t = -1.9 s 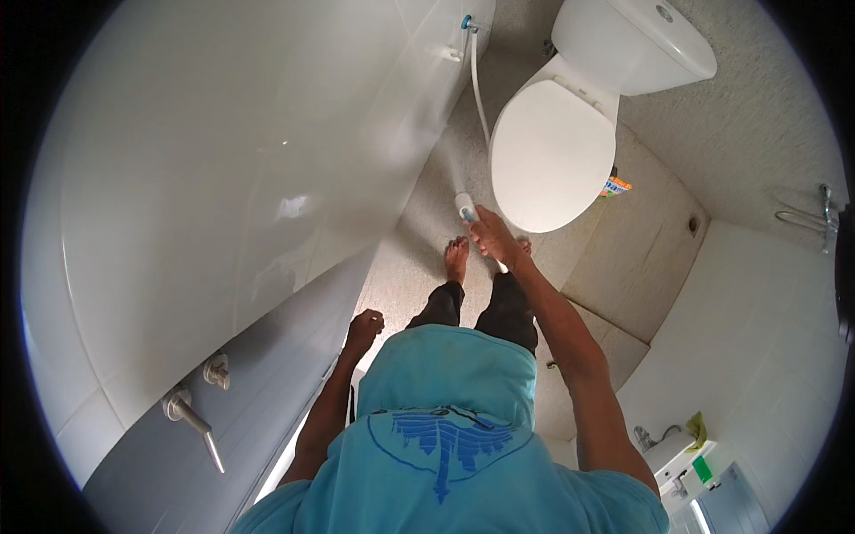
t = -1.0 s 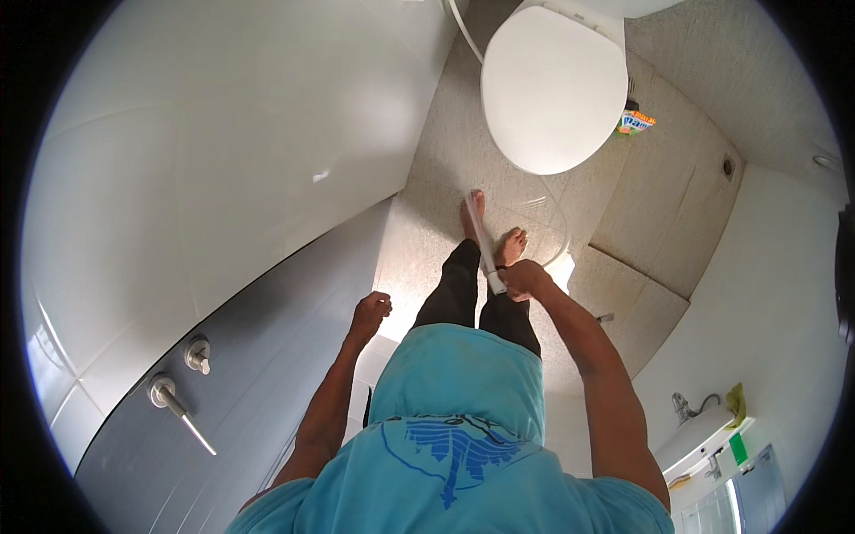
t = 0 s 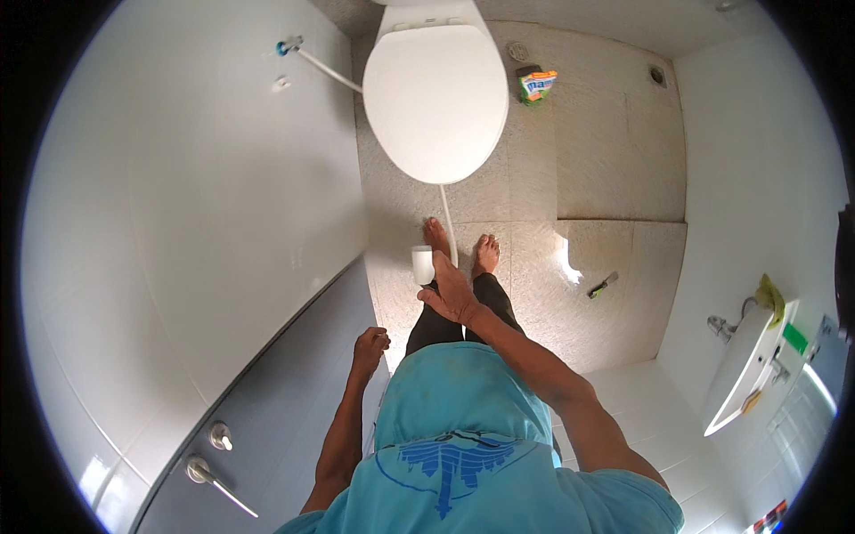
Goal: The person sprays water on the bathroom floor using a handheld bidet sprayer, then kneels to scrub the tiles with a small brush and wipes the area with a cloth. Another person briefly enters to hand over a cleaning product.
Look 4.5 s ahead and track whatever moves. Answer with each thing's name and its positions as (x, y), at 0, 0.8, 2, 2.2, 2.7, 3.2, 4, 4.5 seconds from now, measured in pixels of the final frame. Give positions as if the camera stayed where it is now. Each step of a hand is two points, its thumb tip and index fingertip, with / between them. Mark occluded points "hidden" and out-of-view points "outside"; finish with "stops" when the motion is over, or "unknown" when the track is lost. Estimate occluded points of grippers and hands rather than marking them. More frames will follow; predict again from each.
white handheld bidet sprayer with hose: (425, 268) (503, 250) (537, 206) (546, 200) (561, 173) (561, 171) (575, 166) (583, 167)
left hand: (385, 336)/(387, 333) (364, 319)/(365, 315) (371, 301)/(372, 298) (373, 302)/(374, 299) (375, 303)/(376, 299) (377, 302)/(378, 298) (379, 300)/(381, 297) (382, 295)/(383, 292)
right hand: (418, 295)/(426, 262) (514, 253)/(492, 240) (536, 221)/(519, 200) (554, 218)/(524, 195) (570, 192)/(538, 171) (563, 185)/(538, 168) (581, 179)/(554, 161) (588, 181)/(561, 161)

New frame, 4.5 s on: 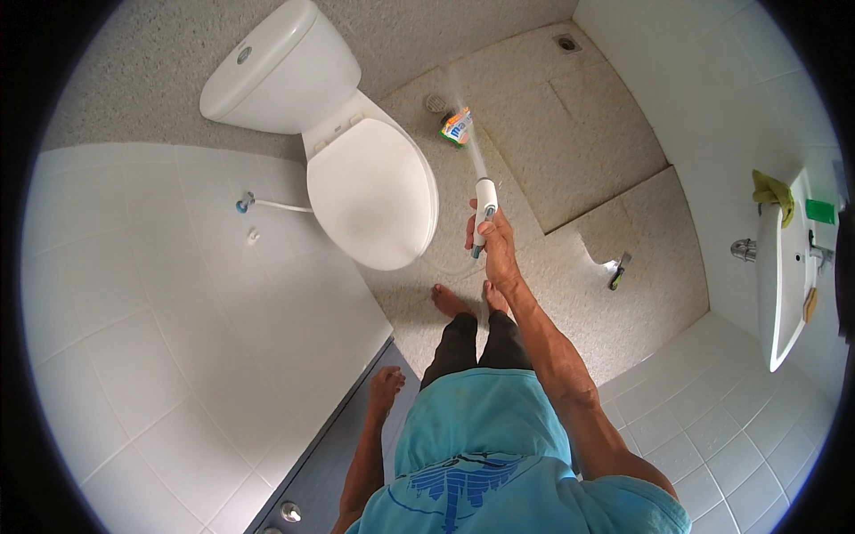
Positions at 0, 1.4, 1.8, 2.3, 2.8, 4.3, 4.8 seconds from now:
white handheld bidet sprayer with hose: (486, 204) (515, 209) (501, 210) (497, 211) (496, 219) (509, 257) (504, 269)
left hand: (398, 374)/(400, 370) (394, 359)/(396, 359) (374, 348)/(377, 347) (368, 342)/(371, 341) (367, 339)/(369, 336) (364, 338)/(367, 338) (362, 331)/(365, 330)
right hand: (486, 220)/(473, 206) (508, 225)/(502, 204) (488, 231)/(489, 206) (480, 230)/(486, 208) (477, 239)/(484, 215) (502, 266)/(496, 254) (495, 281)/(490, 267)

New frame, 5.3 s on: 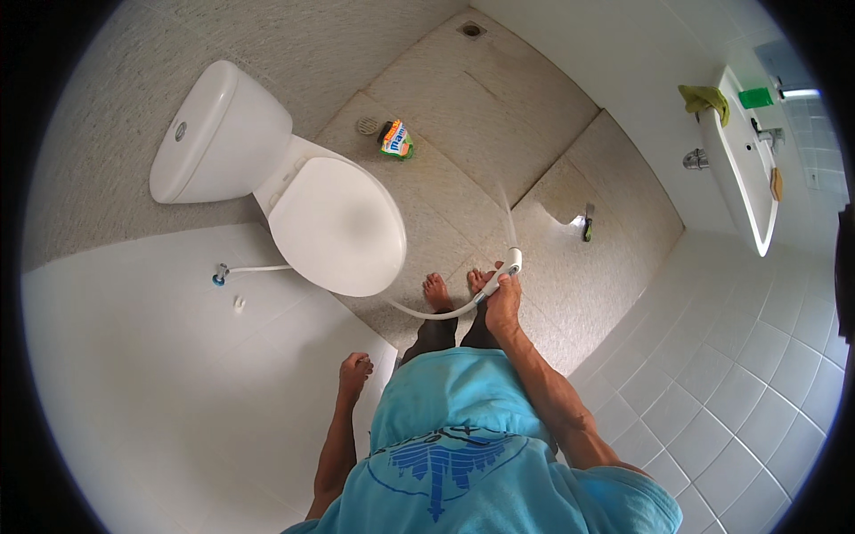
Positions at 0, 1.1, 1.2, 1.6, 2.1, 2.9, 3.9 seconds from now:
white handheld bidet sprayer with hose: (510, 264) (530, 286) (533, 285) (531, 295) (523, 311) (593, 366) (593, 373)
left hand: (367, 359)/(369, 357) (360, 351)/(362, 350) (360, 350)/(362, 349) (370, 339)/(369, 333) (437, 352)/(431, 344) (505, 378)/(492, 371) (496, 372)/(485, 366)
right hand: (502, 274)/(497, 264) (519, 296)/(515, 282) (516, 298)/(517, 280) (516, 311)/(512, 290) (525, 325)/(508, 305) (605, 383)/(594, 356) (596, 391)/(593, 364)

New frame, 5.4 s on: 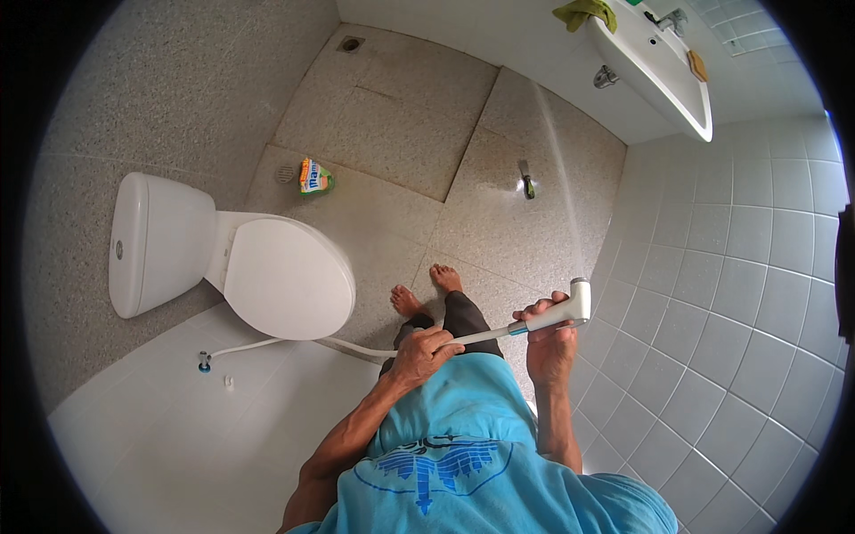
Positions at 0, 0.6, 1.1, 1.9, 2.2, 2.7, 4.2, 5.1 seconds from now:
white handheld bidet sprayer with hose: (566, 308) (543, 289) (527, 292) (529, 292) (543, 305) (557, 333) (554, 337) (538, 334)
left hand: (461, 348)/(455, 346) (448, 342)/(439, 341) (448, 347)/(435, 349) (449, 351)/(435, 354) (455, 350)/(439, 353) (464, 361)/(454, 358) (461, 363)/(449, 361) (455, 361)/(440, 365)
right hand: (570, 332)/(557, 294) (556, 310)/(538, 279) (541, 308)/(525, 282) (542, 308)/(526, 283) (553, 321)/(542, 293) (562, 350)/(558, 322) (561, 353)/(555, 328) (550, 334)/(538, 324)

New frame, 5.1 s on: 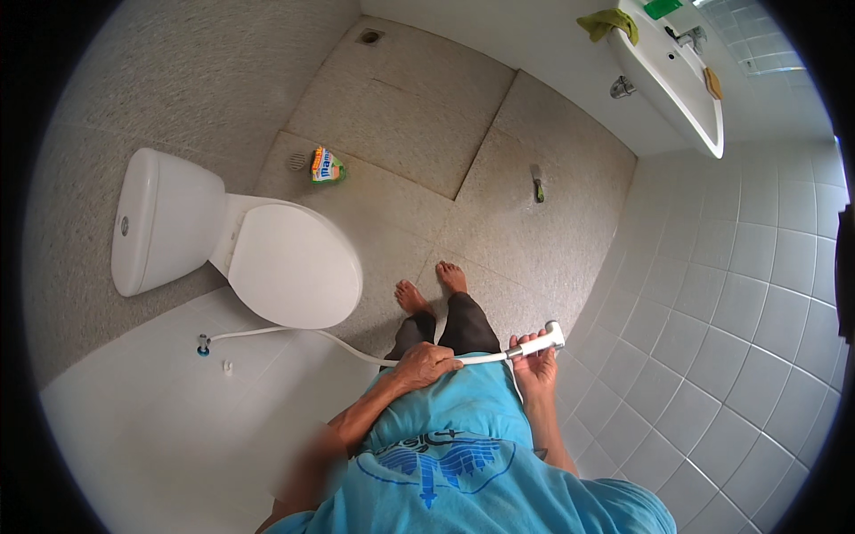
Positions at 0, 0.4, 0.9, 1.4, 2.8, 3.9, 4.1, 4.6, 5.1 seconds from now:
white handheld bidet sprayer with hose: (544, 340) (535, 306) (529, 293) (529, 285) (443, 268) (448, 256) (447, 254) (448, 246) (456, 239)
left hand: (461, 363)/(445, 366) (447, 349)/(430, 354) (445, 352)/(430, 355) (445, 347)/(431, 350) (410, 366)/(398, 371) (407, 350)/(397, 355) (404, 347)/(395, 350) (401, 341)/(394, 343) (395, 329)/(390, 330)
right hand: (555, 342)/(544, 331) (546, 315)/(532, 297) (541, 306)/(524, 284) (540, 298)/(522, 277) (460, 283)/(426, 269) (453, 283)/(426, 256) (450, 283)/(424, 254) (449, 278)/(426, 245) (449, 276)/(428, 237)

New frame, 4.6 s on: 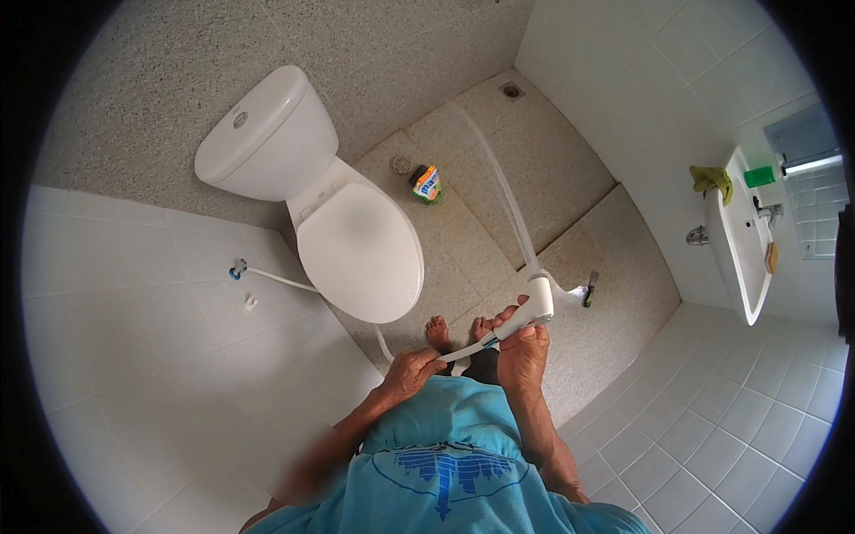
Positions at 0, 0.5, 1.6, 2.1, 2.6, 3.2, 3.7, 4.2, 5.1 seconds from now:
white handheld bidet sprayer with hose: (532, 307) (543, 305) (543, 308) (528, 302) (522, 297) (516, 293) (532, 305) (545, 330) (566, 365)
left hand: (446, 365)/(437, 363) (449, 353)/(441, 351) (448, 350)/(442, 349) (442, 360)/(432, 362) (440, 362)/(429, 365) (441, 367)/(431, 367) (451, 366)/(440, 368) (460, 367)/(448, 369) (471, 372)/(458, 373)
right hand: (536, 331)/(520, 298) (542, 330)/(529, 293) (543, 331)/(532, 296) (529, 314)/(518, 294) (525, 310)/(510, 291) (520, 303)/(503, 287) (537, 312)/(523, 300) (551, 333)/(539, 323) (565, 368)/(560, 358)

